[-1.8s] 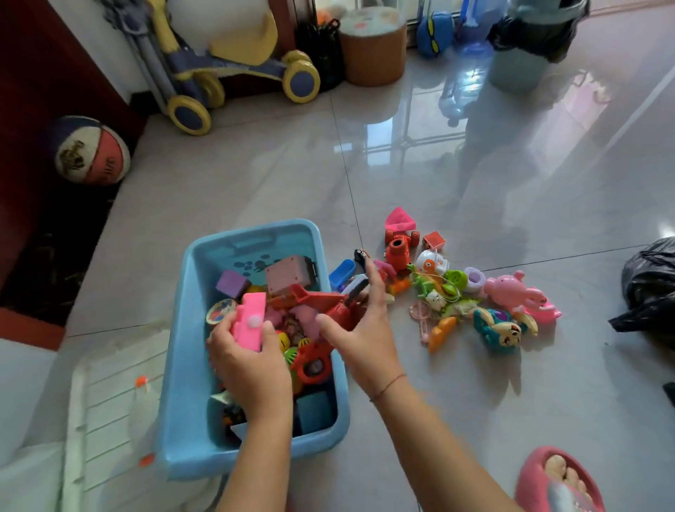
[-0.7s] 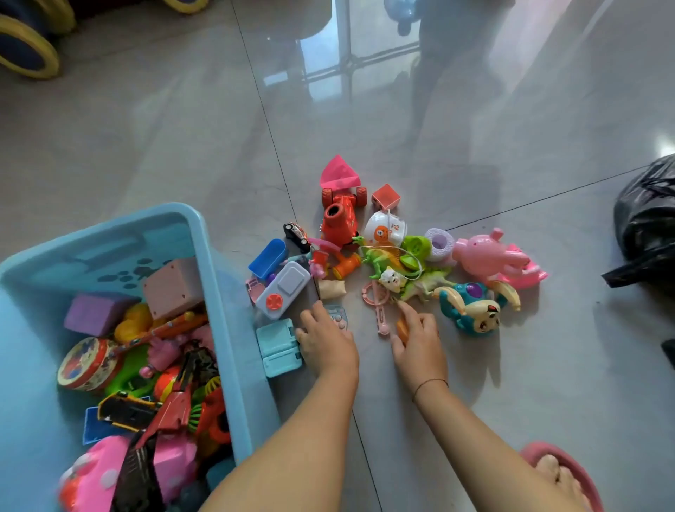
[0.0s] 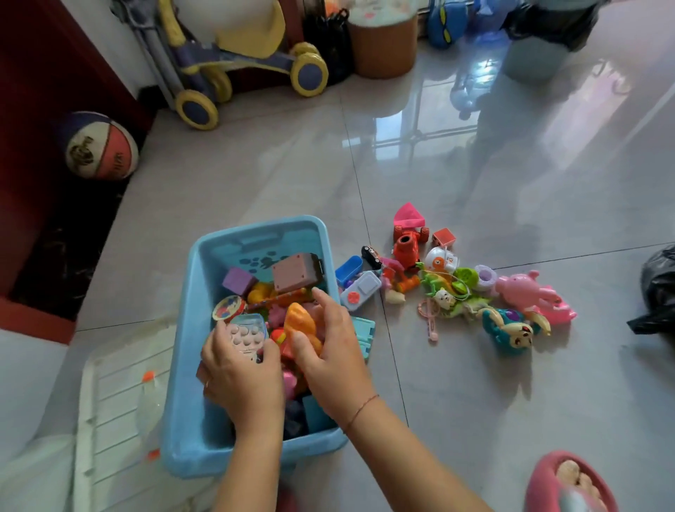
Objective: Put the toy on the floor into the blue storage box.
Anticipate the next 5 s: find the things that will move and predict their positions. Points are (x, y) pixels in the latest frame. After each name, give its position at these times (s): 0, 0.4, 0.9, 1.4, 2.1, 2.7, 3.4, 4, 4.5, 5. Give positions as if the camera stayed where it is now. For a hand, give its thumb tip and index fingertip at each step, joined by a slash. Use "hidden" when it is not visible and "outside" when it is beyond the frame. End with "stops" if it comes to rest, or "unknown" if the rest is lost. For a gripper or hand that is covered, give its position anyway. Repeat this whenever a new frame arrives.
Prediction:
pastel pop-it game toy: (248, 336) (253, 360) stops
orange toy bread: (301, 327) (325, 377) stops
light teal toy fridge: (362, 337) (362, 337) (365, 332) (403, 320) (295, 305) (309, 307) (208, 364) (219, 391) (230, 394) (241, 395)
teal monkey toy with bananas: (510, 329) (510, 329) (503, 328) (448, 349) (436, 348) (439, 351) (304, 339) (283, 392) (280, 373) (282, 382)
left hand: (268, 340)/(222, 321) (416, 332)/(383, 293) (380, 343)/(346, 325) (421, 330)/(382, 298) (315, 313)/(267, 288) (329, 313)/(280, 287) (232, 375)/(190, 351) (236, 402)/(188, 370) (238, 416)/(206, 381) (256, 406)/(220, 366)
right hand: (294, 328)/(309, 284) (451, 324)/(474, 302) (488, 341)/(508, 318) (464, 359)/(467, 352) (432, 358)/(448, 359) (450, 364)/(464, 359) (343, 325)/(338, 317) (286, 410)/(287, 403) (286, 386)/(292, 380) (296, 379)/(298, 381)

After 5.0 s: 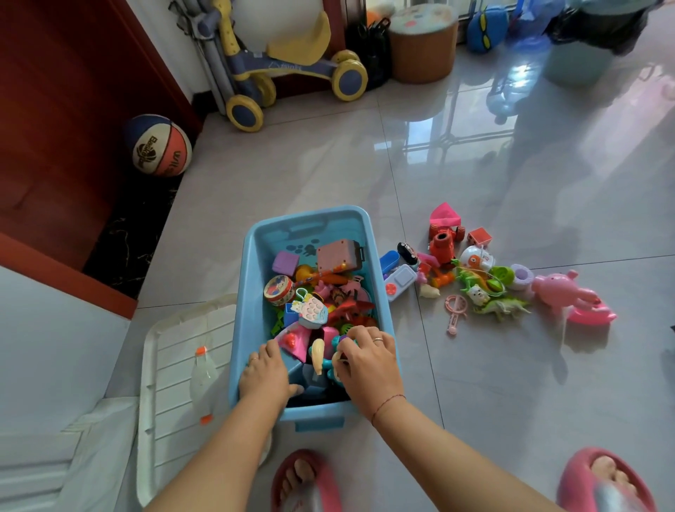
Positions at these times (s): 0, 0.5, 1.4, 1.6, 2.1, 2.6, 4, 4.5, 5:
light teal toy fridge: (289, 367) (290, 392) (282, 390) stops
teal monkey toy with bananas: (329, 357) (336, 369) (348, 364) stops
toy first-aid box: (398, 282) (398, 282) (404, 277) (413, 288) (344, 263) (306, 243) (298, 256) stops
pale green toy dinosaur: (503, 306) (503, 306) (493, 310) (493, 331) (427, 277) (329, 266) (357, 276) stops
pink ring rattle: (455, 309) (455, 309) (455, 309) (455, 309) (455, 309) (455, 309) (454, 307) (456, 320) (491, 373)
small white cat figure: (477, 295) (477, 295) (477, 295) (477, 295) (477, 295) (477, 295) (479, 303) (480, 314) (421, 308)
left hand: (303, 378)/(271, 341) (280, 373)/(272, 356) (405, 297)/(384, 271) (415, 310)/(395, 287) (359, 275)/(318, 252) (311, 255)/(286, 235) (449, 312)/(443, 278) (444, 311)/(443, 289) (446, 297)/(435, 265)
right hand: (343, 354)/(344, 356) (347, 350)/(344, 346) (490, 319)/(510, 300) (485, 338)/(513, 332) (406, 273)/(434, 269) (340, 251)/(365, 237) (453, 315)/(469, 299) (454, 318)/(467, 308) (479, 363)/(497, 370)

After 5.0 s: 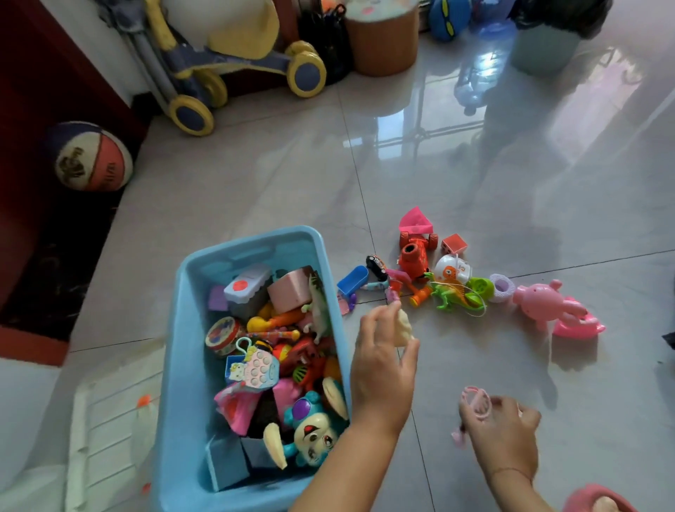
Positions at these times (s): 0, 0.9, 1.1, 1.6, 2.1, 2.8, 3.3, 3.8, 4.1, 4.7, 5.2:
small cream toy figure: (403, 327) (205, 414) stops
pink ring rattle: (475, 404) (205, 366) (200, 353) stops
small white cat figure: (393, 333) (230, 338) (258, 344) (214, 377) stops
pink and red Peppa figure: (397, 283) (397, 283) (397, 283) (397, 283) (397, 283) (412, 315) (423, 357) (250, 359) (238, 401) (217, 472) (217, 472)
lime green rattle: (480, 289) (480, 289) (480, 289) (480, 289) (480, 289) (465, 314) (505, 374) (334, 346) (250, 439) stops
lavender ring-shaped toy: (501, 287) (501, 287) (501, 287) (501, 287) (501, 287) (496, 301) (438, 324) (358, 355) (295, 380) stops
orange toy hammer: (420, 296) (420, 296) (420, 296) (420, 296) (420, 296) (414, 301) (405, 321) stops
teal cone-shaped toy: (376, 285) (376, 285) (376, 285) (376, 285) (375, 298) (375, 317) (379, 340) (385, 377) (390, 413) (419, 383) (432, 369)
green dinosaur with white tag: (452, 283) (452, 283) (452, 283) (452, 283) (452, 283) (449, 292) (456, 365) (456, 365) (456, 365) (457, 357) (443, 356)
left hand: (415, 337)/(399, 299) (86, 453)/(72, 425) (111, 442)/(101, 416) (135, 420)/(130, 394) (381, 306)/(375, 285) (411, 324)/(405, 308) (431, 363)/(419, 340) (255, 374)/(226, 344) (228, 428)/(218, 405) (421, 368)/(417, 338) (423, 378)/(418, 368)
right hand: (460, 400)/(481, 405) (188, 399)/(186, 358) (233, 378)/(222, 349) (219, 391)/(205, 337) (445, 318)/(459, 287) (454, 322)/(466, 293) (475, 382)/(504, 357) (294, 389)/(318, 323) (260, 467)/(258, 409) (449, 382)/(476, 349) (448, 393)/(451, 349)

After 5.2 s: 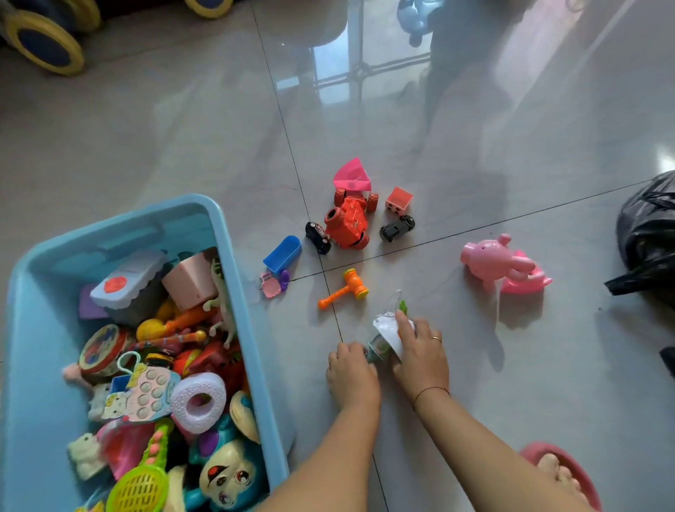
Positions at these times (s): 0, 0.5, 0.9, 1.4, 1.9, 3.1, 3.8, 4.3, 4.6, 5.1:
orange toy hammer: (347, 288) (347, 288) (347, 288) (347, 288) hidden (260, 302) (94, 395) stops
teal cone-shaped toy: (378, 347) (338, 324) outside (70, 390) (109, 363) stops
green dinosaur with white tag: (391, 327) (418, 312) (136, 280) (161, 312) (156, 329) stops
pink pig-shaped toy: (493, 260) (493, 260) (493, 260) (493, 260) (493, 260) (341, 280) (65, 333) stops
pink toy cake slice: (525, 283) (525, 283) (525, 283) (525, 283) (525, 283) (308, 251) (196, 296) stops
blue toy scoop: (283, 254) (283, 254) (283, 254) (283, 254) (283, 254) (283, 254) (283, 254) (283, 254) (282, 252) (337, 300)
red toy locomotive: (349, 221) (349, 221) (349, 221) (349, 221) (349, 221) (349, 221) (349, 221) (349, 221) (351, 208) (368, 228)
left hand: (368, 359)/(364, 347) (351, 326)/(336, 323) outside (37, 406)/(26, 404) (362, 266)/(335, 235) (253, 323)/(232, 283) (125, 351)/(96, 326) (311, 258)/(278, 235) (312, 256)/(267, 242) (345, 307)/(327, 304)
right hand: (396, 370)/(398, 321) (394, 337)/(418, 290) unknown

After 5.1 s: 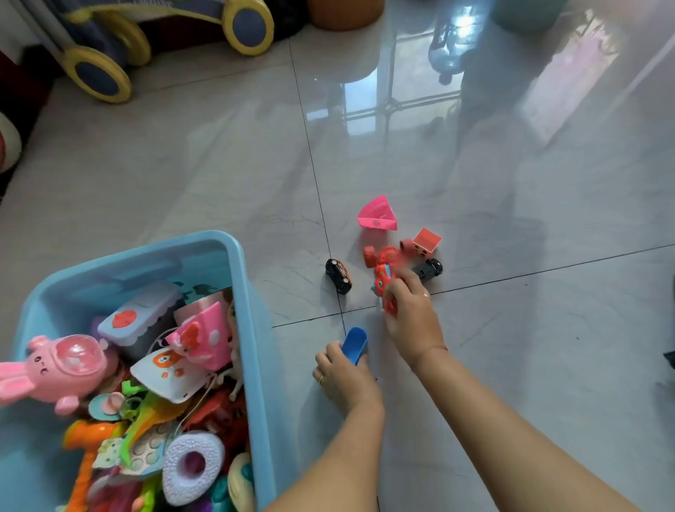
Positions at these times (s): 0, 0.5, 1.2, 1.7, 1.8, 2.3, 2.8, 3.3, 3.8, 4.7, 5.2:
blue toy scoop: (353, 344) (179, 397) outside stops
red toy locomotive: (392, 270) (335, 341) (125, 442) (155, 402) (154, 423) (144, 426) stops
small purple toy eggplant: (394, 413) (394, 413) (394, 413) (394, 413) (394, 413) (394, 413) (421, 289) (402, 391) hidden hidden hidden
black toy car with orange trim: (337, 276) (337, 276) (337, 276) (337, 276) (337, 276) (337, 276) (332, 263) (250, 278) (106, 306) (188, 281) (188, 281)
black toy car: (427, 270) (427, 270) (427, 270) (427, 270) (427, 270) (427, 270) (429, 273) (408, 353) (178, 264) hidden hidden
hollow pink wedge toy: (378, 214) (378, 214) (378, 214) (378, 214) (378, 214) (378, 214) (378, 214) (378, 214) (378, 214) (383, 214) (384, 264)
small red-roofed toy house: (426, 242) (426, 242) (426, 242) (426, 242) (426, 242) (426, 242) (426, 242) (426, 242) (426, 242) (422, 242) (421, 278)
left hand: (362, 354)/(343, 348) (204, 401)/(153, 387) (111, 471)/(95, 413) (131, 426)/(120, 376) (130, 445)/(113, 393) (347, 297)/(317, 254) (363, 282)/(352, 249) (389, 333)/(376, 307) (104, 324)/(63, 266) (379, 230)/(371, 193) (382, 272)/(381, 269)
right hand: (387, 305)/(386, 297) (315, 382)/(345, 386) outside/(117, 447) (165, 463)/(175, 396) (159, 487)/(169, 424) (377, 407)/(399, 370) (415, 293)/(422, 248) (403, 363)/(400, 349) (167, 276)/(173, 241) (413, 253)/(423, 220) (414, 286)/(427, 270)

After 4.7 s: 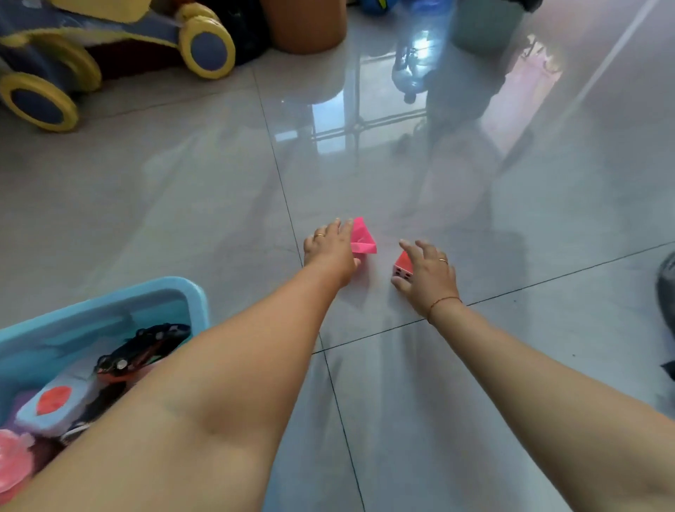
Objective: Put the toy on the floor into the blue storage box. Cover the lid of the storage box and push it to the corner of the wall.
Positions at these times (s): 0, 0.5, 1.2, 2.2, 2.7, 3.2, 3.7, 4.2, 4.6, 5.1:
pink pig-shaped toy: (13, 461) (13, 461) (13, 461) outside (62, 416) (42, 427) (42, 427) (42, 427) (42, 427) hidden
red toy locomotive: outside outside outside (48, 508) (115, 449) (98, 459) (98, 459) (98, 459) (98, 459) hidden
hollow pink wedge toy: (361, 238) (367, 291) outside outside stops
small red-roofed toy house: (404, 265) (406, 303) (175, 468) (198, 437) stops
left hand: (358, 256)/(347, 216) (365, 301)/(364, 297) outside outside (36, 425)/(2, 437) outside outside outside unknown
right hand: (396, 278)/(404, 242) (400, 313)/(413, 294) outside/(148, 446) outside outside/(86, 484) outside outside outside outside unknown

